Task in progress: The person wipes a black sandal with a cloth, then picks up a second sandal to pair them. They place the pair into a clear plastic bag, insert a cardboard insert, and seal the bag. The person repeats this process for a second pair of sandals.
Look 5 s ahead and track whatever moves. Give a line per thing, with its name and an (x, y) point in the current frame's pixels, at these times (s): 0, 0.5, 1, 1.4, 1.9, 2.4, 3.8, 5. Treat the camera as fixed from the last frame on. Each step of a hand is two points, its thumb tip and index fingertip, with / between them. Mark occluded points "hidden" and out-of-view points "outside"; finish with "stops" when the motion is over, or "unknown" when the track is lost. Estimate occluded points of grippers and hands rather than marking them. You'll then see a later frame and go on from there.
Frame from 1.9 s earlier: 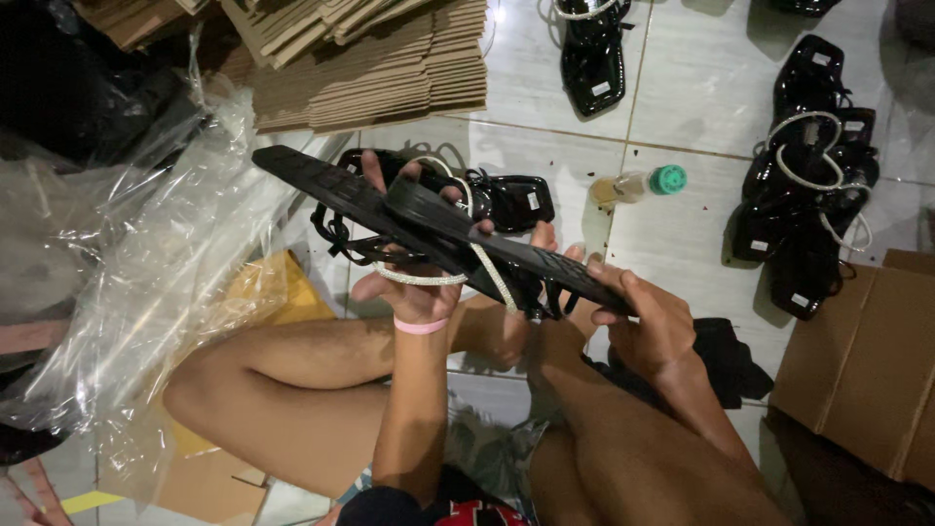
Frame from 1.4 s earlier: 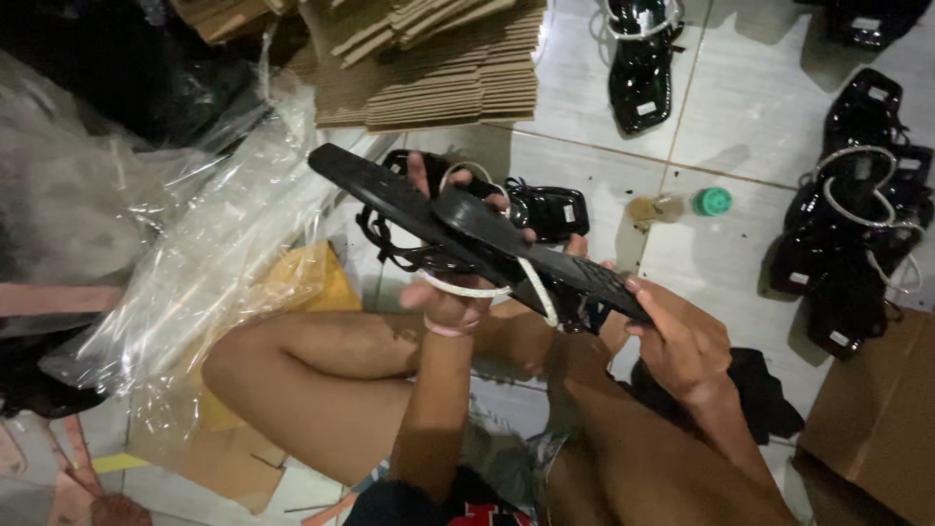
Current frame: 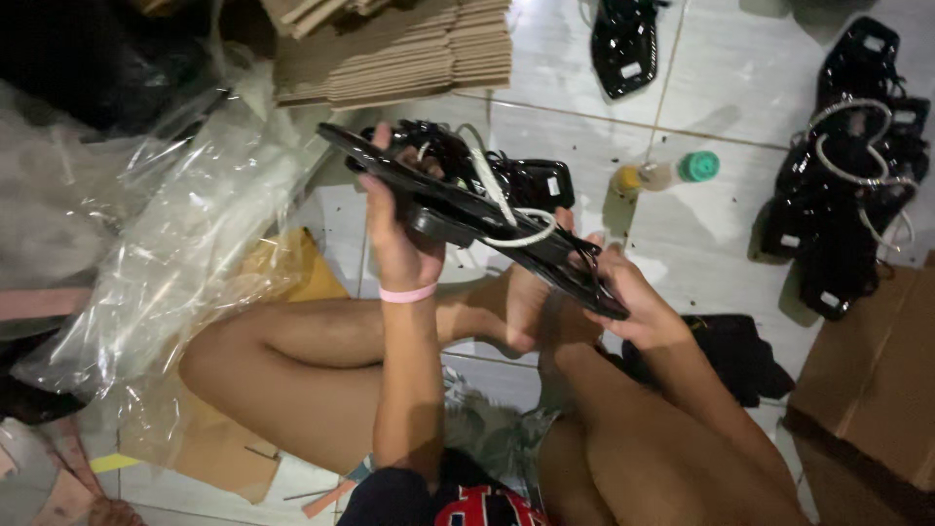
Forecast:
pair of black sandals with pearl straps: (470, 219) (480, 223) (554, 265) (646, 259) (682, 260) stops
pair of black sandals with pearl straps: (833, 139) (833, 139) (833, 139) (833, 139) (833, 139) (904, 132) (518, 259) (495, 210)
left hand: (355, 183)/(380, 129) (329, 182)/(394, 122) (461, 211)/(469, 219) (575, 267)/(550, 209) (564, 263)/(563, 236) (625, 273)/(592, 157) (471, 306)/(479, 156) (384, 196)/(413, 149)
right hand: (587, 251)/(583, 259) (597, 258)/(589, 267) (662, 289)/(655, 275) (739, 260)/(737, 251) (793, 236)/(783, 230) (804, 273)/(816, 247) (688, 304)/(698, 287) (599, 265)/(566, 273)

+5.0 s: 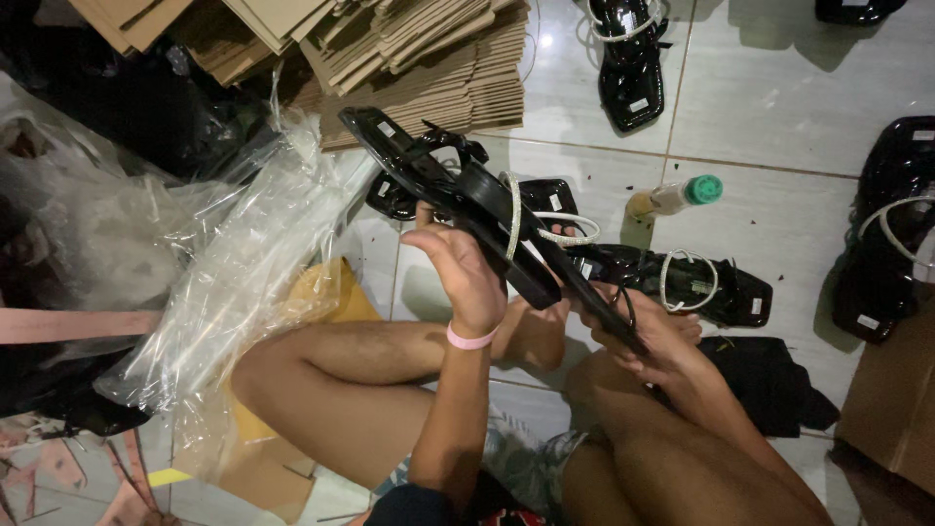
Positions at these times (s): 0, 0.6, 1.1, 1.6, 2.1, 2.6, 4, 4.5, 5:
pair of black sandals with pearl straps: (511, 241) (521, 233) (525, 219) (630, 282) (577, 324) stops
pair of black sandals with pearl straps: (891, 226) (891, 226) (891, 226) (891, 226) (931, 218) (793, 234) (473, 247) (443, 233) (440, 232)
left hand: (412, 231)/(438, 189) (426, 232)/(456, 190) (440, 235)/(466, 187) (620, 297)/(603, 261) (580, 304)/(553, 272) (743, 330)/(783, 231) (462, 247)/(480, 205) (437, 234)/(440, 202) (395, 265)/(439, 196)
right hand: (613, 290)/(582, 299) (613, 295)/(590, 306) (626, 291)/(596, 302) (748, 322)/(730, 317) (888, 313)/(877, 297) (714, 332)/(718, 303) (574, 333)/(578, 268) (599, 299)/(596, 271) (601, 295)/(601, 274)

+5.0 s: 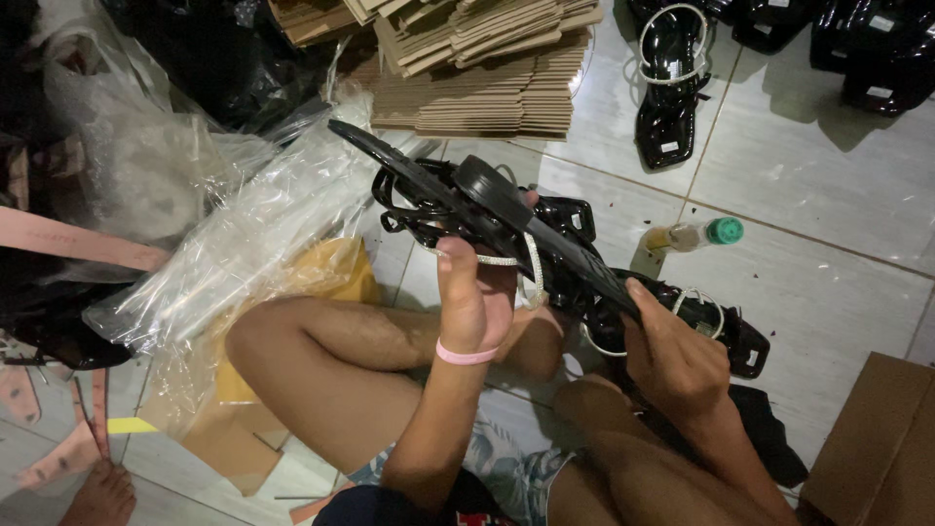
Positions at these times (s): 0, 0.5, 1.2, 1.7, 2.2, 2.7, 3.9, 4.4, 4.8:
pair of black sandals with pearl straps: (489, 219) (489, 224) (485, 218) (489, 226) (514, 211) (526, 224) (514, 234) (510, 237) (520, 246)
left hand: (445, 244)/(490, 186) (486, 284)/(475, 184) (490, 271)/(466, 176) (489, 280)/(464, 178) (506, 240)/(460, 191) (447, 209)/(494, 169) (416, 234)/(502, 185) (415, 253)/(496, 183) (424, 269)/(514, 189)
right hand: (627, 305)/(633, 284) (631, 311)/(640, 288) (624, 307)/(632, 287) (628, 308)/(636, 290) (629, 295)/(618, 275) (639, 284)/(620, 274) (620, 341)/(614, 288) (618, 343)/(624, 289) (605, 346)/(636, 264)

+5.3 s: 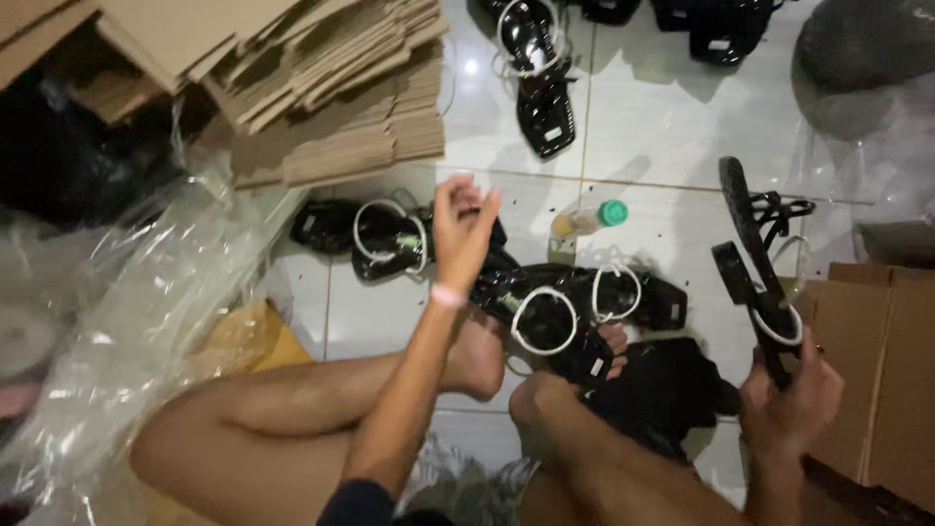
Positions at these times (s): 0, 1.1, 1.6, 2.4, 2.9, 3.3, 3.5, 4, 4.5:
pair of black sandals with pearl straps: (760, 270) (713, 283) stops
pair of black sandals with pearl straps: (533, 51) (522, 166) (386, 286) (353, 308) (353, 313) (356, 323) (355, 326) (403, 264) (407, 297)
left hand: (501, 199)/(476, 182) (518, 232)/(463, 134) (409, 335)/(399, 241) (346, 361)/(318, 245) (360, 368)/(321, 245) (421, 386)/(315, 242) (432, 385)/(317, 242) (478, 328)/(354, 260) (307, 332)/(326, 204)
right hand: (760, 354)/(802, 329) (624, 338)/(678, 283) (523, 351)/(528, 304) (535, 340)/(538, 309) (535, 339)/(539, 313) (546, 337)/(548, 313) (547, 341)/(551, 318) (552, 322)/(549, 294) (549, 321)/(528, 337)

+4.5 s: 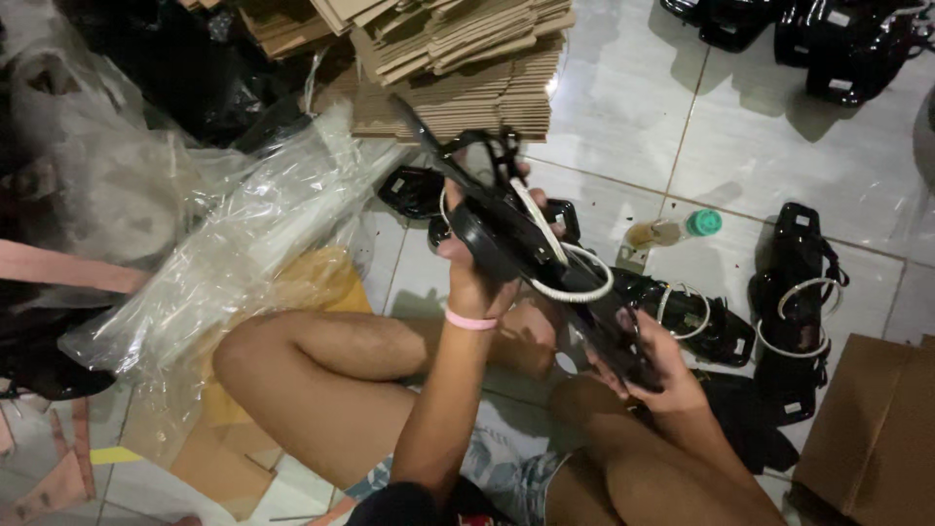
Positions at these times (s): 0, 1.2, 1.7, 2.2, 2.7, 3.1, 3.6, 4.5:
pair of black sandals with pearl straps: (526, 245) (682, 329) (744, 340) stops
pair of black sandals with pearl straps: (855, 51) (855, 51) (855, 51) outside (689, 49) (537, 191) (513, 232) (526, 239)
left hand: (441, 254)/(465, 151) (579, 316)/(576, 258) (591, 291)/(589, 261) (567, 274)/(564, 251) (644, 200)/(586, 106) (551, 246)/(543, 180) (484, 277)/(493, 169) (525, 283)/(510, 181)
right hand: (631, 313)/(604, 326) (740, 385)/(744, 358) (854, 228)/(844, 217) (843, 16)/(832, 16) (778, 209)/(773, 204) (687, 300)/(697, 275) (688, 307)/(692, 305) (700, 317)/(703, 302)

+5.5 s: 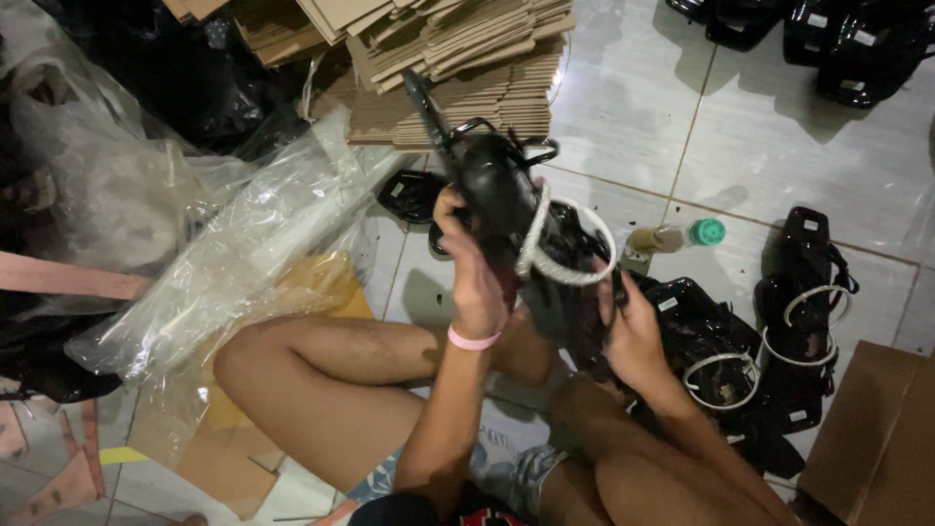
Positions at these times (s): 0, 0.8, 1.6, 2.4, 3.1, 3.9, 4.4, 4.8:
pair of black sandals with pearl straps: (526, 234) (522, 251) (533, 284) (591, 314) outside stops
clear plastic bag: hidden hidden hidden hidden hidden (233, 303) (300, 444) (389, 338)
left hand: (440, 239)/(462, 190) (451, 227)/(423, 194) (550, 306)/(509, 263) (585, 288)/(569, 262) (385, 371)/(361, 348) (301, 443)/(270, 427) (285, 329)/(236, 282) (384, 486)/(424, 514)
right hand: (604, 289)/(594, 263) (705, 335)/(697, 314) (636, 343)/(631, 320) (649, 331)/(652, 289) (670, 315)/(668, 282) (281, 361)/(250, 327) (361, 495)/(308, 498) (488, 434)/(475, 421)

